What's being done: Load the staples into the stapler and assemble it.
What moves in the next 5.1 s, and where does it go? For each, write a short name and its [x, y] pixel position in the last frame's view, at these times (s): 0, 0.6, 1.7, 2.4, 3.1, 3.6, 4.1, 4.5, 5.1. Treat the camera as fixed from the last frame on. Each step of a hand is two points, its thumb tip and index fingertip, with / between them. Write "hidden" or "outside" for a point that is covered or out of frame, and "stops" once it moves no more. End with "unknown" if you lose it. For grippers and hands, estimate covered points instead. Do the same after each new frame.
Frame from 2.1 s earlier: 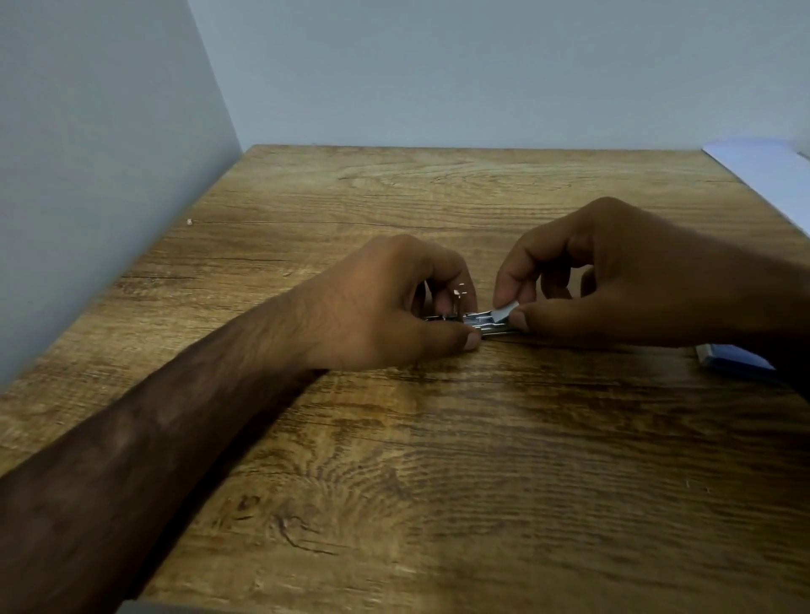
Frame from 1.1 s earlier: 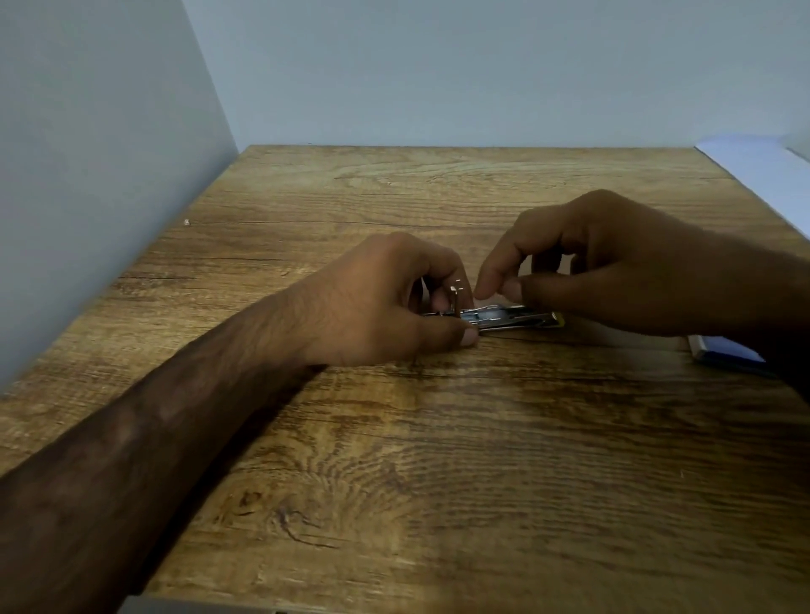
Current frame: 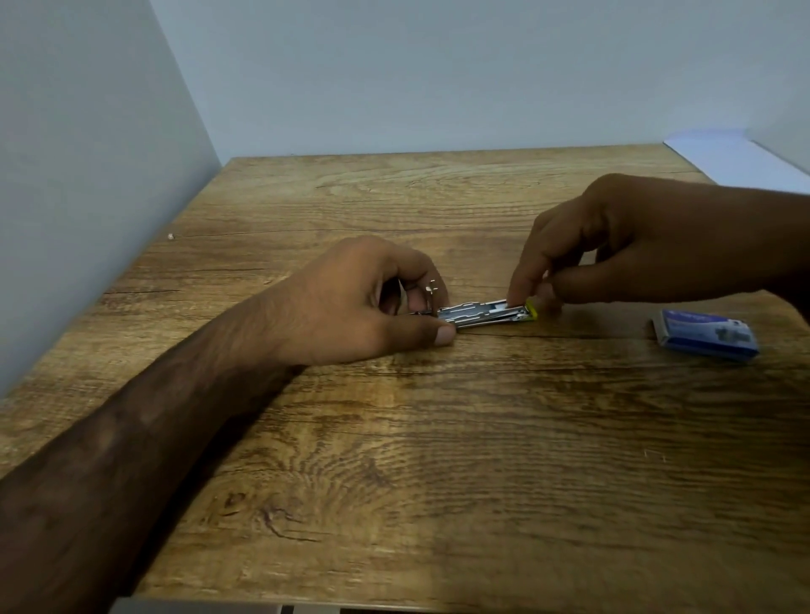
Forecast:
metal stapler with yellow tips: [448, 318] [432, 326] [487, 316] [451, 314] [441, 304] [453, 296] [477, 294] stops
left hand: [453, 333]/[445, 316] [434, 313]/[424, 289] [491, 313]/[469, 318] [474, 321]/[489, 296] [431, 313]/[431, 271] [445, 268]/[447, 223] [481, 307]/[490, 280] [486, 306]/[493, 283] [488, 315]/[497, 287]
right hand: [544, 289]/[510, 298] [515, 328]/[501, 311] [513, 323]/[501, 312] [513, 323]/[502, 309] [524, 315]/[516, 299] [516, 315]/[508, 299] [498, 319]/[498, 301] [507, 323]/[497, 300] [506, 316]/[490, 304]

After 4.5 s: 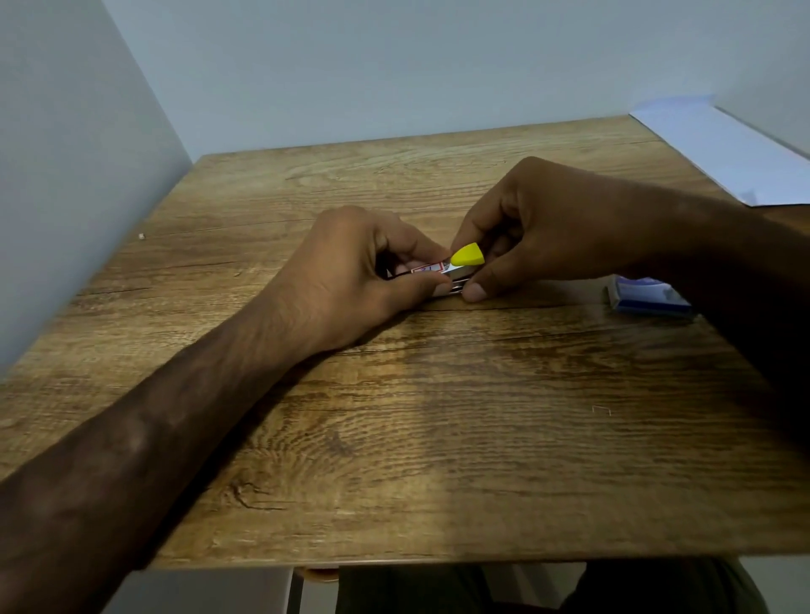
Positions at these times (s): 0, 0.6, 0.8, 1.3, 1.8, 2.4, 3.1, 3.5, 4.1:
metal stapler with yellow tips: [438, 271] [436, 276] [434, 277] [416, 276] [421, 257] [520, 221] [468, 250] [473, 258] [446, 299]
small blue staple box: [651, 297] [651, 297] [651, 297] [651, 297] [651, 297] [651, 297] [596, 364] [607, 370] [607, 370]
left hand: [445, 282]/[451, 259] [447, 291]/[455, 263] [446, 293]/[453, 261] [427, 298]/[433, 272] [439, 282]/[444, 258] [578, 241]/[578, 218] [506, 289]/[513, 259] [520, 297]/[522, 271] [481, 319]/[483, 332]
right hand: [466, 297]/[455, 276] [464, 291]/[449, 280] [465, 294]/[449, 281] [468, 291]/[451, 275] [478, 278]/[446, 253] [599, 265]/[575, 217] [599, 405]/[518, 270] [560, 331]/[531, 283] [555, 327]/[529, 285]

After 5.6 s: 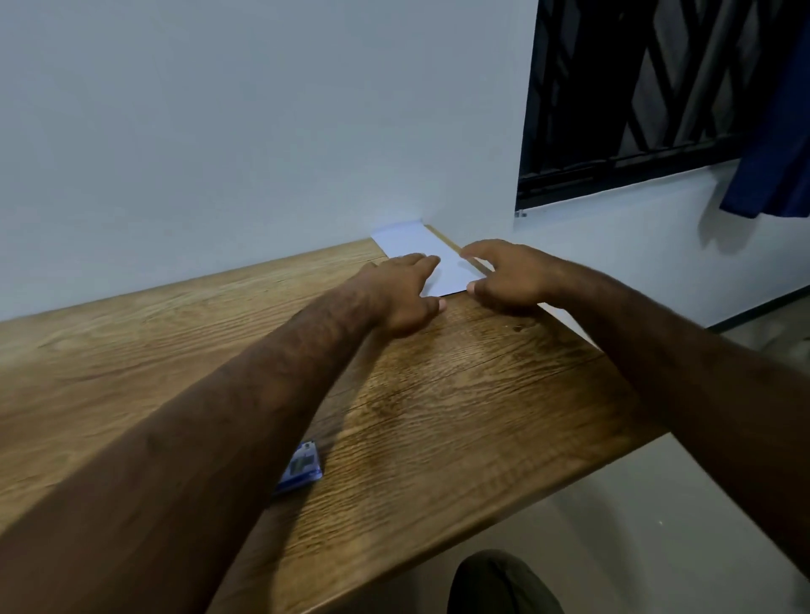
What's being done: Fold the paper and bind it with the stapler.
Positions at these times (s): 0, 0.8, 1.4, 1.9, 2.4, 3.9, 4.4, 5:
long white paper: [427, 253] [358, 288] [274, 319] [284, 317] [281, 315] [283, 313] [275, 317] [291, 310]
left hand: [442, 297]/[433, 253] [353, 336]/[339, 337] [273, 381]/[285, 371] [273, 356]/[282, 362] [278, 354]/[285, 358] [290, 366]/[305, 359] [261, 373]/[290, 364] [240, 366]/[250, 373]
right hand: [470, 285]/[460, 249] [398, 328]/[385, 317] [336, 363]/[325, 360] [336, 348]/[323, 347] [335, 340]/[320, 336] [323, 352]/[321, 352] [314, 350]/[293, 354] [190, 484]/[186, 422]

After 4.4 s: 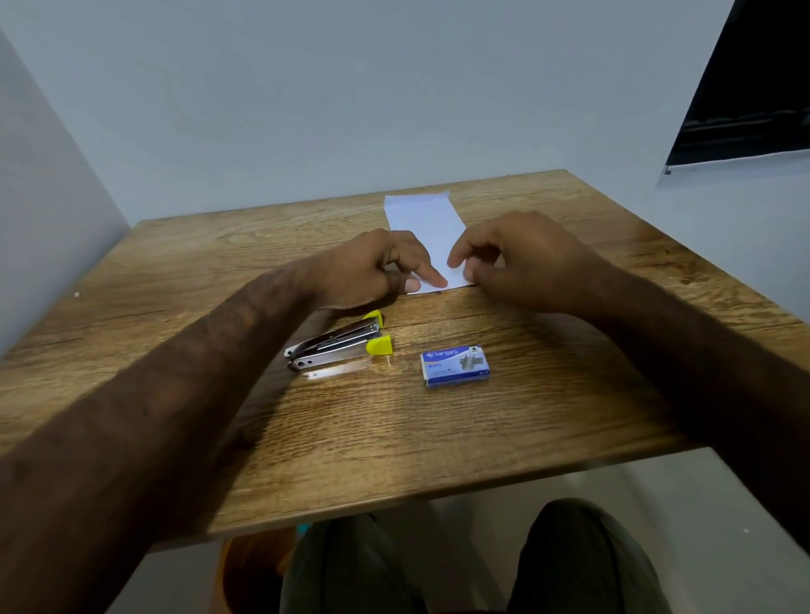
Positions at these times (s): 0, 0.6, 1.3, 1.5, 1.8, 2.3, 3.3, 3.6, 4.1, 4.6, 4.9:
metal stapler with yellow tips: [338, 346] [330, 348] [375, 322] [463, 273] [504, 263] [527, 272] [502, 250] [488, 247] [492, 254] stops
long white paper: [430, 234] [437, 232] [427, 216] [425, 226] [437, 228] [427, 219] [372, 212] [363, 213] [375, 210] [436, 204] [439, 203]
left hand: [413, 285]/[440, 280] [392, 276]/[396, 285] [405, 286]/[413, 286] [439, 294]/[443, 280] [450, 284]/[447, 279] [454, 271]/[439, 274] [430, 240]/[421, 245] [426, 247]/[422, 246] [431, 242]/[429, 243] [442, 222]/[435, 227] [433, 233]/[437, 233]
right hand: [471, 268]/[449, 270] [372, 361]/[362, 310] [415, 310]/[396, 273] [467, 243]/[441, 218] [478, 255]/[463, 228] [475, 248]/[482, 257] [469, 201]/[458, 254] [449, 208]/[451, 245] [448, 203]/[457, 241] [448, 203]/[452, 229] [450, 203]/[453, 226]

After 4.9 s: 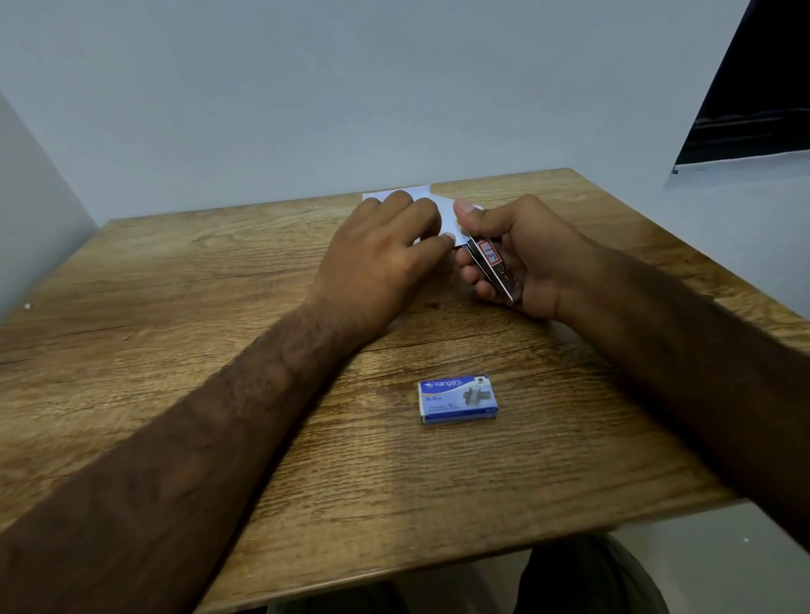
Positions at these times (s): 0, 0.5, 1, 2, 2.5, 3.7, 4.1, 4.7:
metal stapler with yellow tips: [491, 265] [491, 264] [493, 267] [494, 259] [500, 267] [391, 351] [361, 384] [382, 375]
long white paper: [437, 208] [435, 204] [435, 204] [438, 211] [430, 210] [408, 215] stops
left hand: [430, 242]/[433, 241] [427, 241]/[432, 241] [423, 244]/[432, 245] [430, 241]/[431, 244] [428, 244]/[429, 224] [430, 244]/[436, 236] [429, 249]/[433, 242] [435, 250]/[440, 243]
right hand: [449, 207]/[451, 233] [448, 207]/[456, 239] [447, 212]/[457, 242] [454, 202]/[449, 248] [465, 212]/[445, 273] [358, 397]/[366, 353] [328, 439]/[319, 383] [451, 255]/[450, 245]

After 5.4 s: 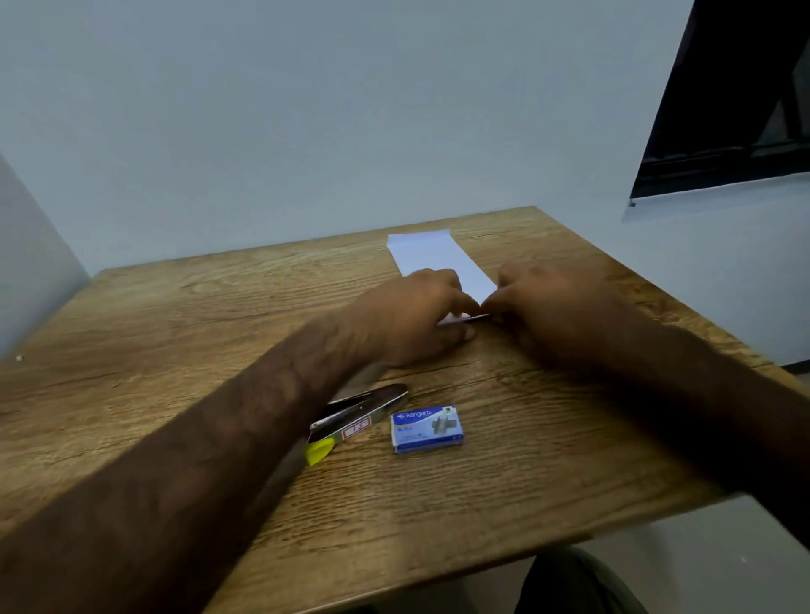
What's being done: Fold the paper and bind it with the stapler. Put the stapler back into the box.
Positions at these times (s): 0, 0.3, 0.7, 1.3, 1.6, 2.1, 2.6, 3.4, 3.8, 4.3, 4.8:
metal stapler with yellow tips: [354, 419] [354, 419] [354, 419] [354, 419] [354, 419] [354, 419] [354, 419] [359, 405] [343, 408] [351, 408] [342, 377]
small blue staple box: [427, 428] [427, 428] [427, 428] [427, 428] [427, 428] [427, 428] [427, 428] [408, 393] [367, 391] [369, 394] [352, 364]
long white paper: [438, 261] [513, 255] [528, 241] [519, 230] [521, 243] stops
left hand: [471, 329]/[482, 311] [555, 333]/[553, 314] [588, 312]/[555, 301] [584, 297]/[554, 275] [553, 287]/[537, 246] [388, 335]/[383, 295] [360, 454]/[360, 400] [350, 442]/[349, 401] [351, 443]/[345, 366] [334, 434]/[335, 385] [327, 397]/[320, 361]
right hand: [501, 317]/[481, 317] [553, 305]/[554, 312] [587, 287]/[576, 283] [567, 270]/[568, 266] [566, 275]/[552, 251] [426, 330]/[408, 291] [379, 409]/[360, 360] [409, 437]/[364, 358] [361, 424]/[330, 356] [384, 432]/[361, 371] [361, 392]/[353, 360]

